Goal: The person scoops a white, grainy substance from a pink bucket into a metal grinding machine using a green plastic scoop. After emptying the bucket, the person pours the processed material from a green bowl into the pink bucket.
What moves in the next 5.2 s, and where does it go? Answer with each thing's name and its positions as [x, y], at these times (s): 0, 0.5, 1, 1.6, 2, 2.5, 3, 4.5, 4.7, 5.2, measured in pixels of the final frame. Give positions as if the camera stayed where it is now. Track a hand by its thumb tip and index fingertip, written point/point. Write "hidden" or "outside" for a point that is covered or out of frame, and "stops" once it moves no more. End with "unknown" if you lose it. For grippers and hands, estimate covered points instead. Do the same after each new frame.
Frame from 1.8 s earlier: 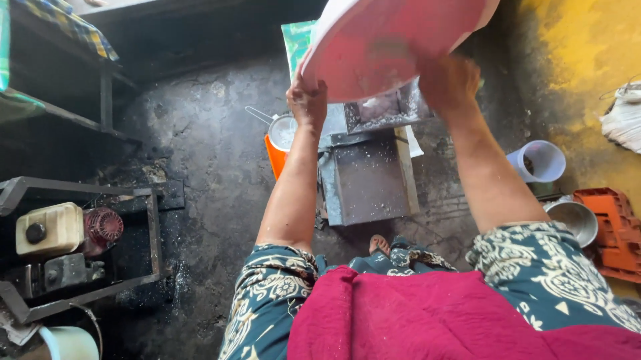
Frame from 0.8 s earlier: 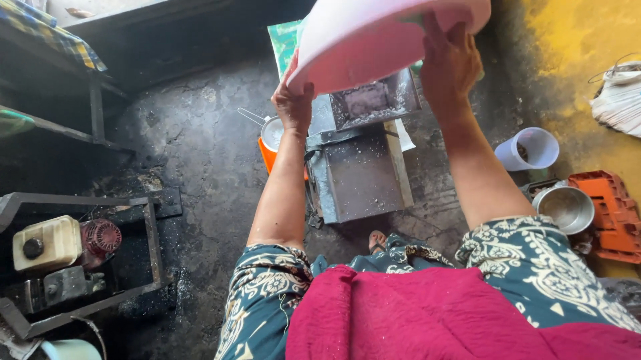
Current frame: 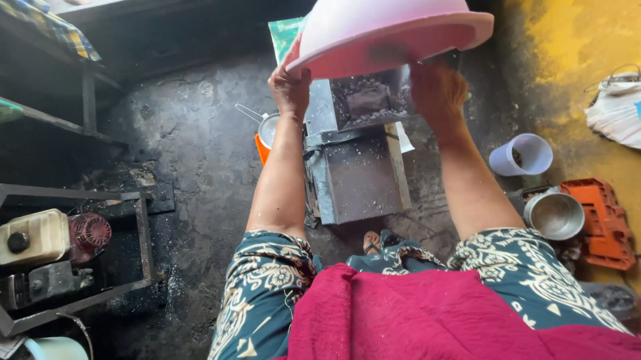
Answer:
pink plastic bucket: [386, 27] [385, 26] [392, 26] [386, 26] [387, 32] [381, 32] [388, 31] [385, 42] [387, 41] [387, 36]
green plastic scoop: [405, 56] [427, 44] [390, 20] [396, 76] [393, 72] [375, 67] [406, 91] [422, 35] [404, 44] [373, 48]
left hand: [303, 72]/[296, 38] [303, 71]/[299, 37] [306, 71]/[299, 39] [303, 74]/[295, 43] [305, 77]/[296, 47] [302, 78]/[295, 45] [303, 80]/[298, 49] [302, 83]/[295, 51] stops
right hand: [413, 63]/[410, 59] [427, 51]/[420, 21] [388, 26]/[373, 12] [407, 91]/[396, 79] [394, 67]/[415, 99] [392, 82]/[377, 67] [407, 89]/[413, 99] [435, 53]/[425, 22] [419, 57]/[411, 39] [379, 56]/[370, 35]

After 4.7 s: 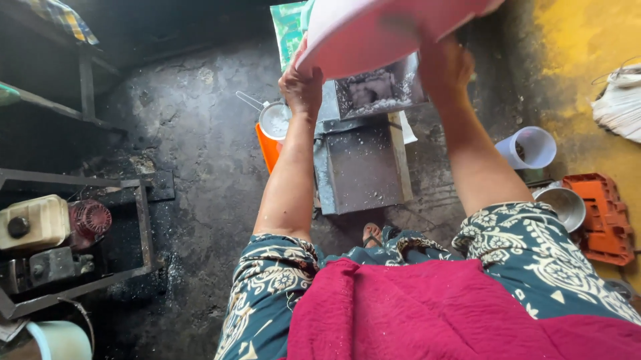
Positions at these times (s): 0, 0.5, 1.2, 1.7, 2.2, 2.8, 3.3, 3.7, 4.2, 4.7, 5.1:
green plastic scoop: [413, 28] [381, 31] [405, 48] [446, 45] [420, 41] [432, 33] [443, 26] [452, 21] [454, 20] [457, 19] [450, 37]
left hand: [310, 70]/[301, 36] [311, 69]/[301, 35] [307, 69]/[301, 35] [311, 71]/[306, 38] [310, 73]/[301, 41] [312, 79]/[304, 48] [311, 72]/[302, 39] [312, 74]/[306, 41] [314, 74]/[305, 43] [313, 75]/[304, 42] [317, 79]/[307, 50]
right hand: [429, 42]/[421, 22] [387, 40]/[379, 17] [416, 43]/[436, 83] [446, 55]/[446, 55] [442, 66]/[425, 45] [466, 29]/[458, 7] [428, 24]/[425, 3] [450, 37]/[447, 29] [428, 24]/[425, 30] [453, 28]/[453, 6] [448, 49]/[447, 16]

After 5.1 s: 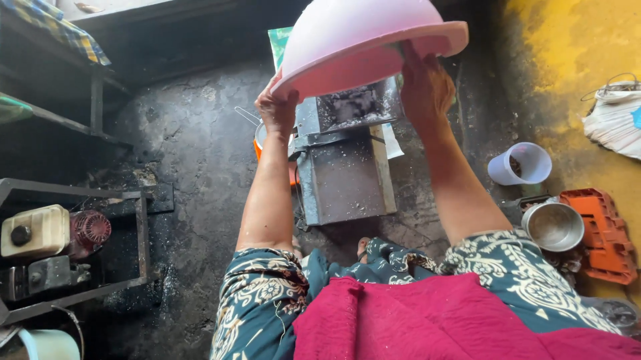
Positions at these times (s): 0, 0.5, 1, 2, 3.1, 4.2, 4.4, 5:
pink plastic bucket: [369, 40] [364, 47] [364, 43] [365, 42] [184, 193] [217, 215] [216, 223] [210, 241]
green plastic scoop: [409, 52] hidden hidden [375, 37] [351, 116] [354, 107] [366, 141] [350, 185]
left hand: [292, 92]/[283, 66] [287, 84]/[280, 59] [285, 74]/[281, 45] [287, 75]/[288, 58] [196, 235]/[183, 249] [213, 250]/[202, 264] [216, 255]/[202, 272] [213, 282]/[202, 296]
right hand: [409, 63]/[403, 33] [394, 54]/[395, 61] [374, 46]/[369, 50] [374, 48]/[375, 32] [354, 114]/[362, 117] [366, 129]/[363, 110] [364, 157]/[368, 156] [369, 193]/[365, 173]

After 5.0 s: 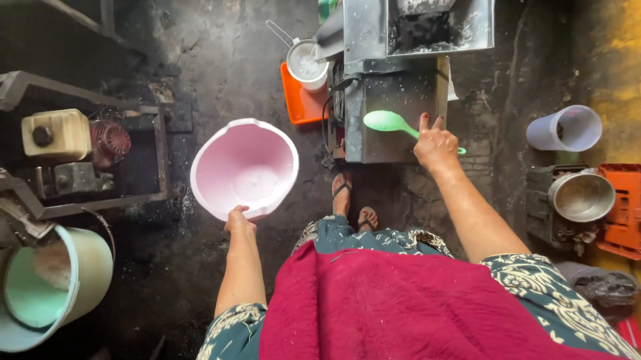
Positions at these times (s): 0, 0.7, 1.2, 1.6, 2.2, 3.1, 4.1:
pink plastic bucket: [244, 170] [212, 166] [162, 142] [124, 80] outside outside outside
green plastic scoop: [405, 127] [413, 125] [366, 128] [361, 127] [306, 46] outside outside
left hand: [248, 211]/[235, 223] [227, 218]/[222, 221] [170, 191]/[168, 196] [129, 134]/[124, 135] [104, 32]/[98, 43] outside outside
right hand: [427, 138]/[425, 115] [432, 145]/[421, 121] [382, 142]/[390, 130] [373, 138]/[387, 123] [313, 51]/[310, 48] outside/[273, 3] outside

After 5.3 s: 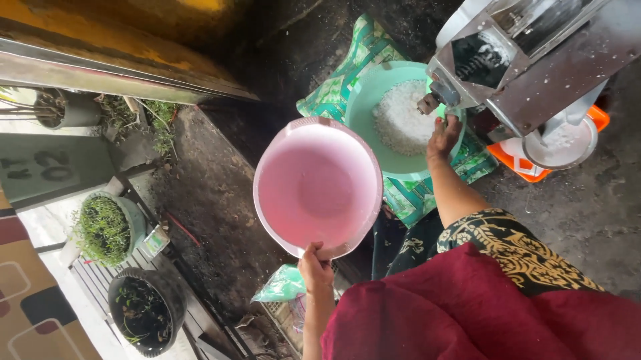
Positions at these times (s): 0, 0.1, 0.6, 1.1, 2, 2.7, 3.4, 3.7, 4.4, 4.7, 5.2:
pink plastic bucket: [317, 188] [321, 194] [321, 198] [329, 201] [334, 203] [334, 200] [330, 203] [331, 205] [328, 196] [316, 205] [279, 235]
green plastic scoop: [445, 114] [442, 115] [424, 115] [436, 113] [439, 123] [420, 132] [413, 146] [428, 144] [491, 168] [452, 204] [433, 279]
left hand: [319, 243]/[314, 248] [323, 249]/[321, 248] [326, 251]/[323, 251] [334, 252]/[330, 254] [340, 255]/[335, 258] [342, 250]/[335, 253] [344, 253]/[337, 257] [347, 254]/[342, 259] [344, 248]/[335, 252] [330, 255]/[323, 259] [295, 278]/[293, 279]
right hand: [439, 115]/[443, 115] [439, 125]/[441, 118] [418, 127]/[410, 121] [430, 127]/[429, 121] [430, 138]/[425, 137] [437, 146]/[426, 151] [437, 176]/[416, 169] [448, 186]/[423, 171] [481, 190]/[494, 241] [490, 218]/[468, 234] [463, 274]/[485, 286]

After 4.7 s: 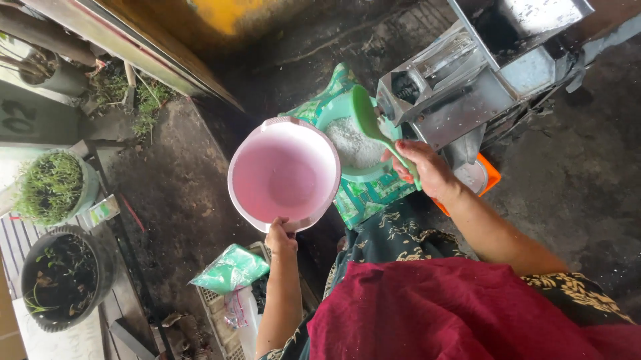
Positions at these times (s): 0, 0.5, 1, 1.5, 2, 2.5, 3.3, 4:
pink plastic bucket: [283, 174] [245, 197] [251, 189] [260, 186] [267, 185] [269, 200] [275, 198] [284, 201]
green plastic scoop: [379, 132] [361, 178] [356, 183] [397, 169] [416, 170] [443, 214] [382, 159] [375, 123]
left hand: [286, 217]/[279, 223] [250, 238]/[247, 242] [253, 230]/[250, 233] [259, 228]/[255, 231] [264, 229]/[260, 233] [266, 242]/[260, 244] [272, 239]/[267, 245] [286, 242]/[289, 243]
right hand: [398, 141]/[386, 156] [379, 164]/[392, 186] [378, 176]/[372, 196] [403, 199]/[391, 182] [411, 207]/[401, 185] [438, 232]/[432, 224] [379, 177]/[379, 168] [373, 122]/[367, 130]

